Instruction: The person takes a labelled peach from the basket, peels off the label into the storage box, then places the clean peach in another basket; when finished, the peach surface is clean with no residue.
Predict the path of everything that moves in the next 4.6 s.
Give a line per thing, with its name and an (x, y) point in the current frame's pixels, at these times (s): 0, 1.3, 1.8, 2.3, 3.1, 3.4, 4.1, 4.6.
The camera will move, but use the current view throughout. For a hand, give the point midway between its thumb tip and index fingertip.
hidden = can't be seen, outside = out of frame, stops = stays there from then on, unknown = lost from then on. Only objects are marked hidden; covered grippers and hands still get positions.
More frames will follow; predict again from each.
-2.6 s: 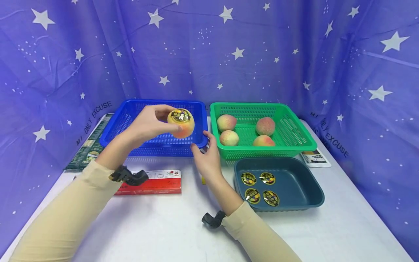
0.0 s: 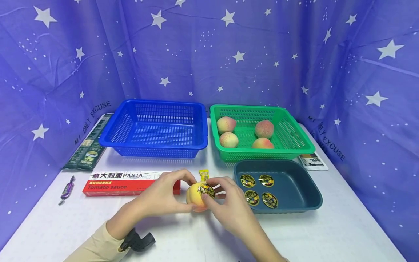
yellow-pink peach: (199, 196) (200, 198) (200, 198) (200, 198) (203, 198) (203, 198) (204, 197) (211, 192)
round black and gold label: (207, 191) (222, 185) (253, 180) (280, 183) (284, 187) stops
left hand: (206, 197) (209, 198) (210, 199) (210, 200) (213, 202) (214, 201) (215, 201) (222, 193)
right hand: (213, 189) (234, 182) (263, 176) (290, 179) (295, 177) (296, 166) (316, 142) (316, 142)

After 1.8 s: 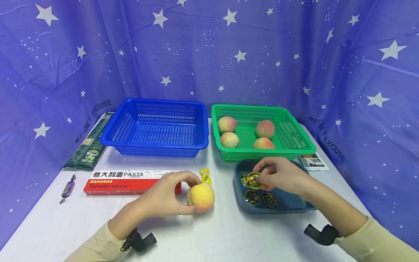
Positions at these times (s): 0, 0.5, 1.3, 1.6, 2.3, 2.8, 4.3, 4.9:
yellow-pink peach: (201, 197) (201, 198) (204, 198) (204, 198) (205, 197) (211, 191) (247, 129) (251, 130)
round black and gold label: (254, 180) (281, 183) (285, 187) stops
left hand: (210, 199) (211, 199) (214, 201) (215, 201) (215, 200) (223, 193) (258, 125) (265, 127)
right hand: (264, 176) (290, 179) (296, 177) (297, 166) (317, 142) stops

